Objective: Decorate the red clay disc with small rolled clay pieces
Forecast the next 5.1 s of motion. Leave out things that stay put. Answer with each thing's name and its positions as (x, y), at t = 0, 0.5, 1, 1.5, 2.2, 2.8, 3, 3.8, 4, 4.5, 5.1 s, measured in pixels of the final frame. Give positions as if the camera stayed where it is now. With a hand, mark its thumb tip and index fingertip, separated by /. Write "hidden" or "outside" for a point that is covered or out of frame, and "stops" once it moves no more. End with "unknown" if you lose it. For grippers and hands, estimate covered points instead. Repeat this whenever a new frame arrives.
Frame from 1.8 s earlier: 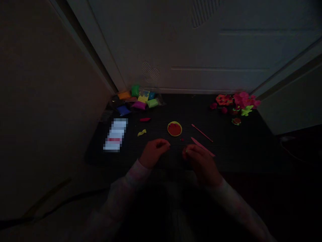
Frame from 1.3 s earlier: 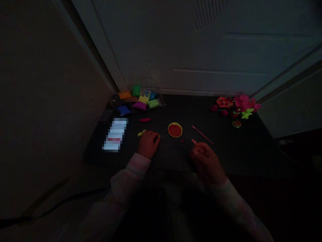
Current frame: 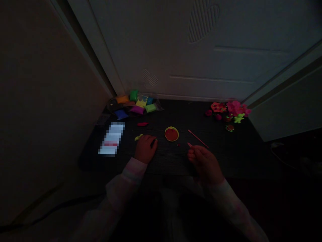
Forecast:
right hand: (195, 149)/(191, 149) (181, 160)/(180, 160) (181, 168)/(179, 155) (180, 167)/(178, 155) (180, 168)/(178, 155) (178, 170)/(176, 156) stops

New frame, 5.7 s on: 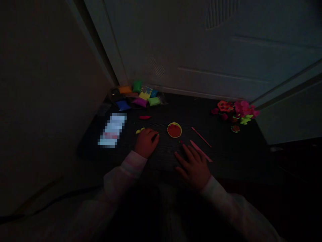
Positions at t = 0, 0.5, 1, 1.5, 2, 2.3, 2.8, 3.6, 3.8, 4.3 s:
small green clay leaf: hidden hidden hidden hidden hidden (201, 150) (185, 148) (186, 162) (188, 165) (186, 161)
left hand: (159, 136)/(160, 134) (159, 135)/(159, 134) (159, 136)/(159, 134) (159, 135)/(159, 134) (159, 136)/(160, 132) (162, 135)/(164, 132) (184, 153)/(187, 150) (190, 166)/(189, 165) (190, 170)/(190, 169) (189, 164)/(187, 170)
right hand: (177, 167)/(175, 154) (177, 167)/(176, 154) (178, 168)/(177, 155) (181, 170)/(179, 157) (208, 162)/(193, 148) (220, 157)/(193, 140) (198, 174)/(187, 149) (198, 166)/(186, 155) (191, 167)/(182, 161) (189, 162)/(185, 160)

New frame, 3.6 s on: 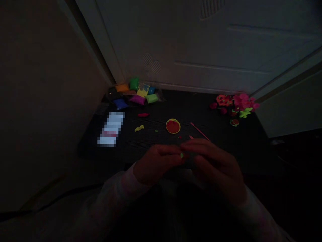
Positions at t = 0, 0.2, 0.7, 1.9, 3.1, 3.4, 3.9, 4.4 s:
small green clay leaf: (182, 155) (184, 159) (183, 155) (182, 146) (182, 149) (185, 153) (204, 153) (211, 150)
small red clay ball: (180, 138) (180, 138) (180, 138) (180, 138) (180, 138) (180, 138) (180, 137) (189, 140)
left hand: (186, 159)/(185, 158) (186, 163)/(187, 162) (186, 158)/(184, 164) (184, 151)/(184, 148) (181, 152)/(182, 150) (184, 155)/(185, 154) (180, 140)/(182, 137) (187, 141)/(188, 139)
right hand: (194, 159)/(182, 148) (187, 160)/(178, 154) (186, 155)/(182, 154) (184, 148)/(182, 147) (185, 156)/(181, 145) (186, 158)/(181, 152) (204, 157)/(202, 153) (211, 155)/(208, 150)

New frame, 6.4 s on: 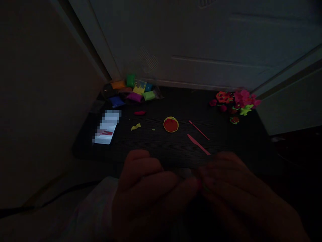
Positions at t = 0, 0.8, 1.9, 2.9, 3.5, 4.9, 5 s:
small red clay ball: (199, 183) (192, 162) (193, 160) (196, 162) (194, 162) (183, 161) (184, 161)
left hand: (187, 187)/(195, 188) (184, 166)/(190, 160) (186, 163)/(191, 157) (188, 169)/(198, 168) (183, 170)/(195, 168) (184, 167)/(188, 163) (184, 166)/(189, 160)
right hand: (207, 198)/(198, 188) (190, 168)/(190, 160) (190, 165)/(191, 155) (197, 161)/(196, 159) (195, 164)/(194, 161) (194, 169)/(182, 162) (194, 169)/(183, 162)

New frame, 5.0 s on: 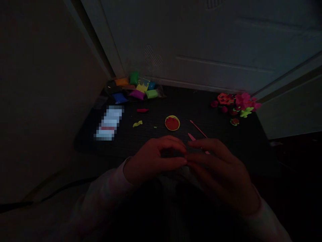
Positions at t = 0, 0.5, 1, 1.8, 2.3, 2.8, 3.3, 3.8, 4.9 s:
small green clay leaf: hidden (185, 150) (185, 142) (176, 121) (170, 124) (177, 121) stops
small red clay ball: (185, 157) (184, 150) (183, 142) (175, 120) (170, 122) (177, 122) stops
left hand: (185, 161)/(189, 156) (179, 146)/(185, 139) (176, 139)/(180, 135) (166, 125)/(167, 121) (165, 126)/(165, 118) (166, 127)/(167, 120) (166, 126)/(168, 121) (167, 127)/(169, 121) (170, 131)/(173, 125)
right hand: (194, 165)/(184, 158) (190, 157)/(188, 152) (190, 149)/(187, 143) (178, 123)/(177, 121) (173, 126)/(171, 123) (179, 124)/(179, 121) unknown

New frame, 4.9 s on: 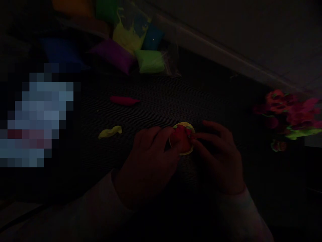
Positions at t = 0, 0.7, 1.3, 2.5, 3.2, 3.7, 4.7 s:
left hand: (175, 156)/(183, 143) (177, 157)/(184, 143) (177, 157)/(185, 141) (177, 156)/(183, 142) (145, 149)/(146, 135) (145, 144)/(151, 136) (157, 157)/(158, 140)
right hand: (193, 142)/(193, 136) (192, 143)/(194, 135) (198, 140)/(198, 135) (200, 142)/(199, 133) (229, 199)/(224, 182) (211, 178)/(206, 165) (205, 174)/(210, 162)

